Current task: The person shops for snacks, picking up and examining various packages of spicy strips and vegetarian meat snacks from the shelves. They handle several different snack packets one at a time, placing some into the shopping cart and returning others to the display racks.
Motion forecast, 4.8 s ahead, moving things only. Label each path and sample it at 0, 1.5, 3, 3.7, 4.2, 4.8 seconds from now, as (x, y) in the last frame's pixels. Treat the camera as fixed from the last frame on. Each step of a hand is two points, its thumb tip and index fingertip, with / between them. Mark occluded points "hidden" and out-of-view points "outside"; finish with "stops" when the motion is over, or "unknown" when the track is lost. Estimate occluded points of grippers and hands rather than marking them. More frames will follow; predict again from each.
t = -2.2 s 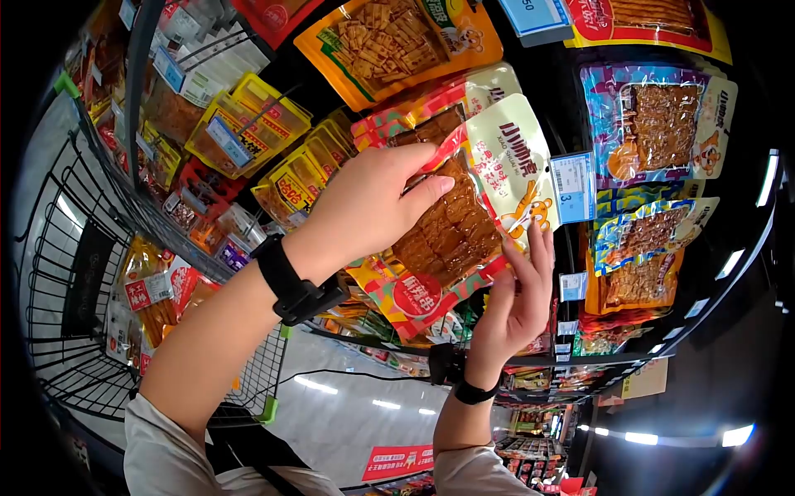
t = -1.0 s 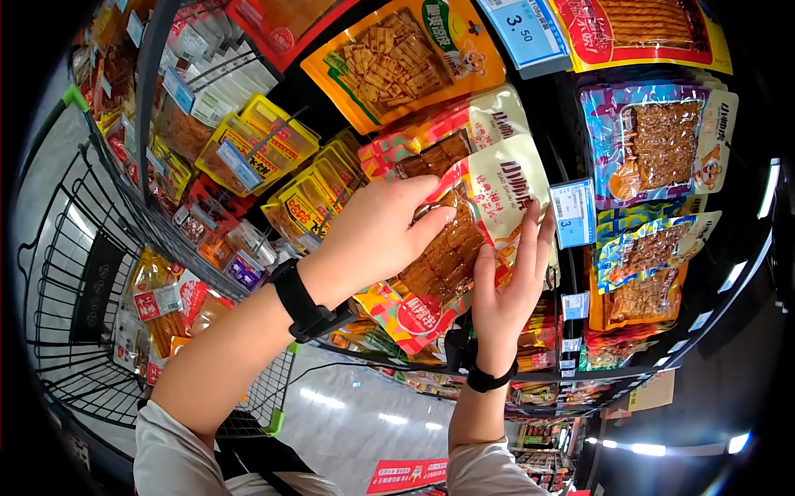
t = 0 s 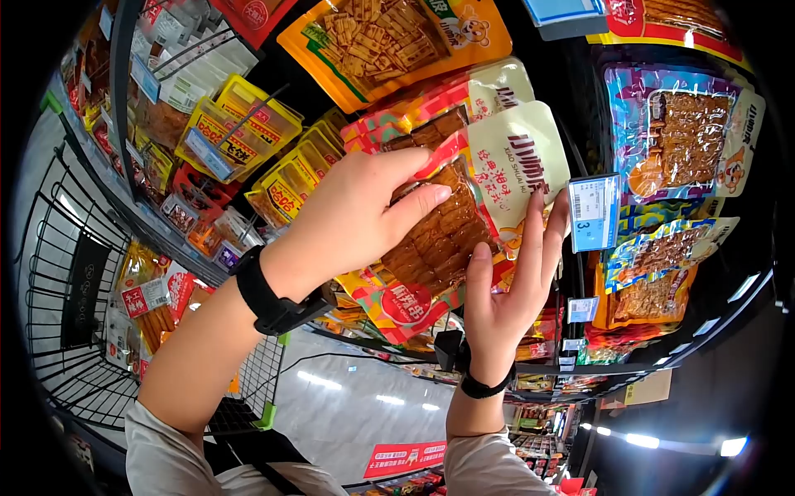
cream and red tiger snack packet: (453, 223) (462, 150) stops
orange snack pouch with green label: hidden (186, 362) (181, 334) (285, 43) (291, 35) outside
left hand: (436, 195)/(423, 182) (145, 355)/(147, 355) (63, 308)/(99, 267) outside outside outside
right hand: (485, 249)/(537, 196) (182, 347)/(176, 336) (433, 467)/(394, 399) (558, 86)/(517, 89) (513, 70)/(495, 76) (426, 39)/(430, 26)

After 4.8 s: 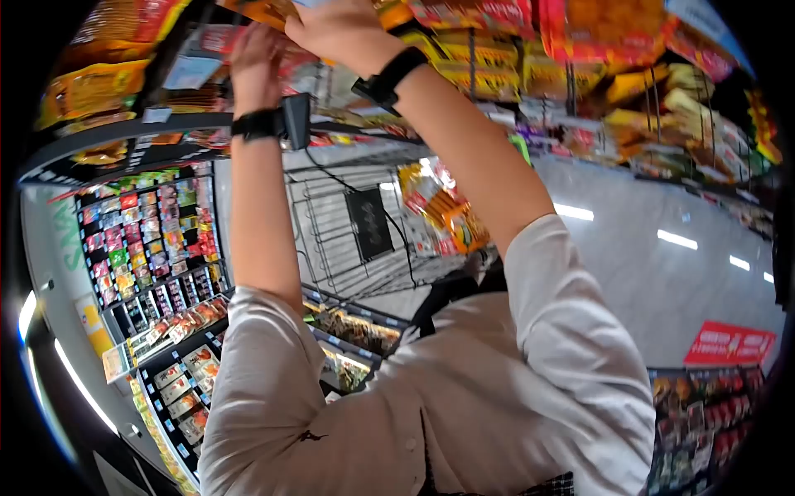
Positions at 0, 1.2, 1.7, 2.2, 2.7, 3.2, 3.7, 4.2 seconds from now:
orange snack pouch with green label: (267, 10) outside outside outside hidden hidden hidden hidden
orange snack pouch with green label: (467, 231) (463, 231) (334, 176) (278, 61) outside outside stops
wire shopping cart with green corners: (391, 223) (391, 223) (391, 223) (391, 223) (394, 219) (397, 215) (396, 220) (377, 215)
left hand: (262, 27)/(270, 20) (423, 232)/(422, 220) (303, 155)/(301, 148) (220, 45)/(227, 44) outside (362, 175)/(352, 157) (320, 288)/(306, 278) (307, 292)/(293, 282)
right hand: (294, 15)/(290, 5) (462, 219)/(462, 218) (318, 167)/(340, 154) (254, 32)/(288, 24) (350, 8)/outside (478, 235)/(475, 229) (504, 259)/(506, 252) (503, 277)/(505, 271)

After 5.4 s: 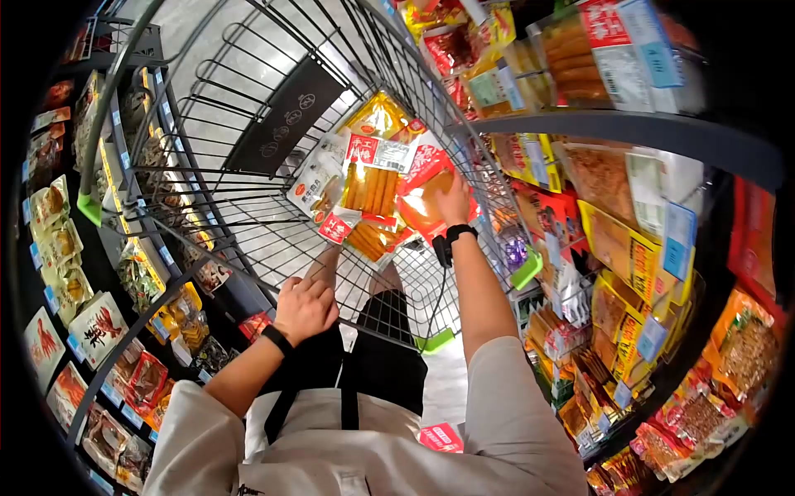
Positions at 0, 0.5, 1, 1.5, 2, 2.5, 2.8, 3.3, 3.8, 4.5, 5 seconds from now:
red and white spicy strip packet: (429, 195) (419, 218) (458, 323) (608, 408) hidden hidden hidden hidden hidden hidden hidden
wire shopping cart with green corners: (323, 167) (324, 160) (323, 133) (323, 133) (323, 133) (323, 133) (323, 133) (323, 133) (326, 134) (324, 118) (305, 84)
left hand: (334, 301)/(326, 299) (334, 305)/(325, 304) (402, 384)/(418, 334) unknown
right hand: (436, 190)/(453, 170) (415, 232)/(428, 221) (465, 439)/(477, 414) outside unknown

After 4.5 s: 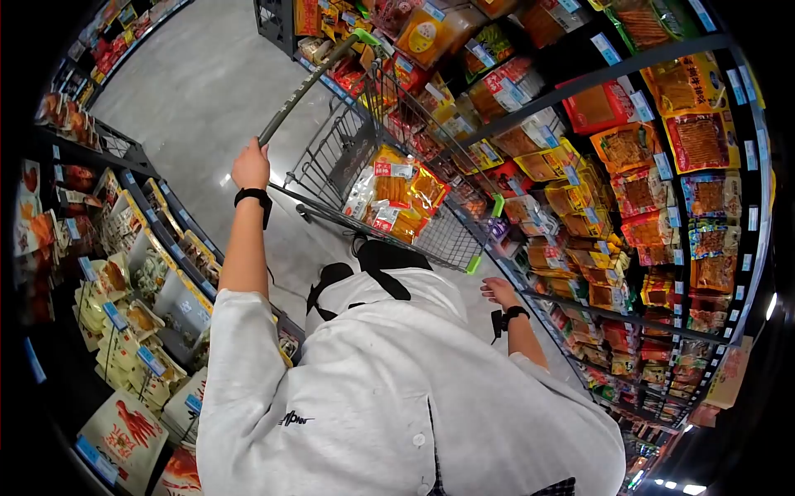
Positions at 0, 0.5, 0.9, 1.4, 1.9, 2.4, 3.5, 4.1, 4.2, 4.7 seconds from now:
clear spicy stick packet with red label: (393, 182) (393, 182) (376, 165) (385, 149) (418, 49) (515, 61) (554, 52) (554, 24) (549, 27) (548, 30)
clear spicy stick packet with red label: (396, 221) (396, 221) (396, 221) (396, 221) (396, 221) (396, 221) (396, 221) (396, 221) (396, 221) (362, 190)
wire shopping cart with green corners: (373, 174) (357, 154) (352, 143) (357, 118) (350, 99) stops
left hand: (264, 145)/(255, 141) (257, 100)/(249, 95) (256, 80)/(249, 76) (261, 63)/(254, 59) (415, 37)/(416, 42) (483, 37)/(490, 19) (540, 11)/(535, 18) (538, 18)/(535, 21) (509, 29)/(505, 32) (352, 118)/(350, 125)
right hand: (487, 280)/(482, 280) (435, 205)/(430, 207) (387, 168)/(394, 171) (393, 144)/(397, 148) (402, 62)/(406, 50) (509, 52)/(513, 54) (576, 40)/(579, 45) (540, 33)/(547, 25) (533, 33)/(539, 24) (374, 143)/(374, 143)

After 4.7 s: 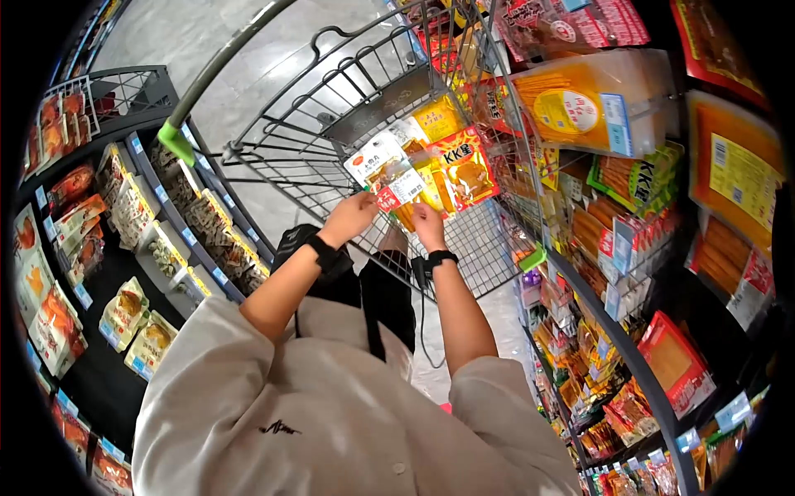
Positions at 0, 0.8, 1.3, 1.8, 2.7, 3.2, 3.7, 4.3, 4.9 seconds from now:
clear spicy stick packet with red label: (402, 195) (449, 306) (633, 436) (712, 349) (704, 339) (737, 281) (722, 264) stops
clear snack packet with yellow label: (432, 188) (432, 188) (432, 188) (432, 188) (432, 188) (432, 188) (432, 188) (416, 173) (412, 184)
left hand: (377, 205)/(375, 202) (426, 267)/(428, 236) (649, 419)/(652, 398) (736, 344)/(725, 333) (743, 333)/(730, 320) (761, 280)/(752, 268) (410, 165)/(405, 168) (389, 148)/(385, 152) (393, 155)/(388, 157)
right hand: (413, 211)/(415, 203) (457, 318)/(459, 313) (628, 428)/(640, 406) (708, 377)/(714, 361) (721, 373)/(713, 359) (735, 310)/(750, 322) (657, 312)/(672, 300) (422, 164)/(439, 152) (422, 178)/(428, 174)

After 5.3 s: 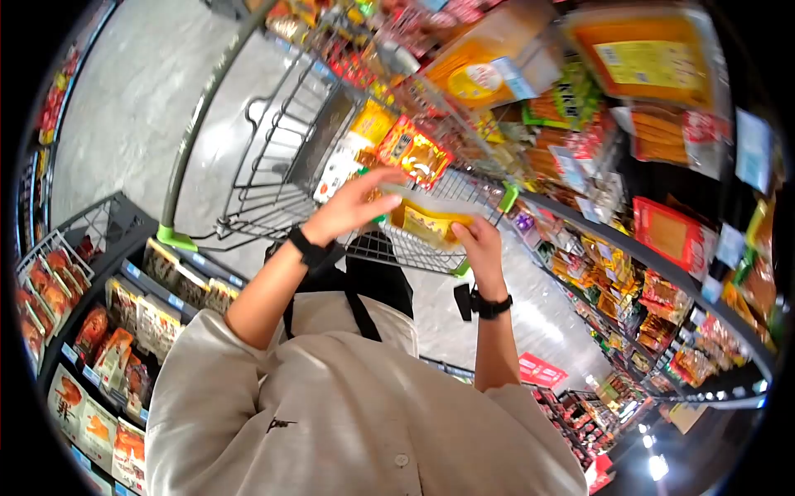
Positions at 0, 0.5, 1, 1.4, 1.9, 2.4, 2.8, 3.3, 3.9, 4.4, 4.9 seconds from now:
clear snack packet with yellow label: (432, 221) (564, 255) (661, 229) (706, 171) (708, 132) (705, 93) (722, 147) (722, 147) hidden hidden hidden
clear snack packet with yellow label: (416, 217) (478, 199) (573, 204) (605, 112) (586, 65) (599, 28) (616, 168) (672, 139) (660, 49) (648, 67) (648, 67)
left hand: (398, 199)/(399, 177) (460, 153)/(475, 172) (675, 181)/(686, 131) (693, 75)/(676, 72) (668, 23)/(653, 13) (684, 14)/outside (682, 112)/(668, 92) (714, 109)/(700, 101) (693, 24)/(682, 13) (594, 45)/(575, 30) (369, 189)/(365, 187)
right hand: (454, 225)/(452, 220) (596, 288)/(590, 269) (694, 240)/(690, 218) (713, 172)/(702, 153) (714, 143)/(708, 130) (706, 94)/(704, 99) (665, 198)/(648, 168) (731, 178)/(723, 160) (717, 103)/(715, 96) (633, 164)/(637, 159) (415, 204)/(414, 198)

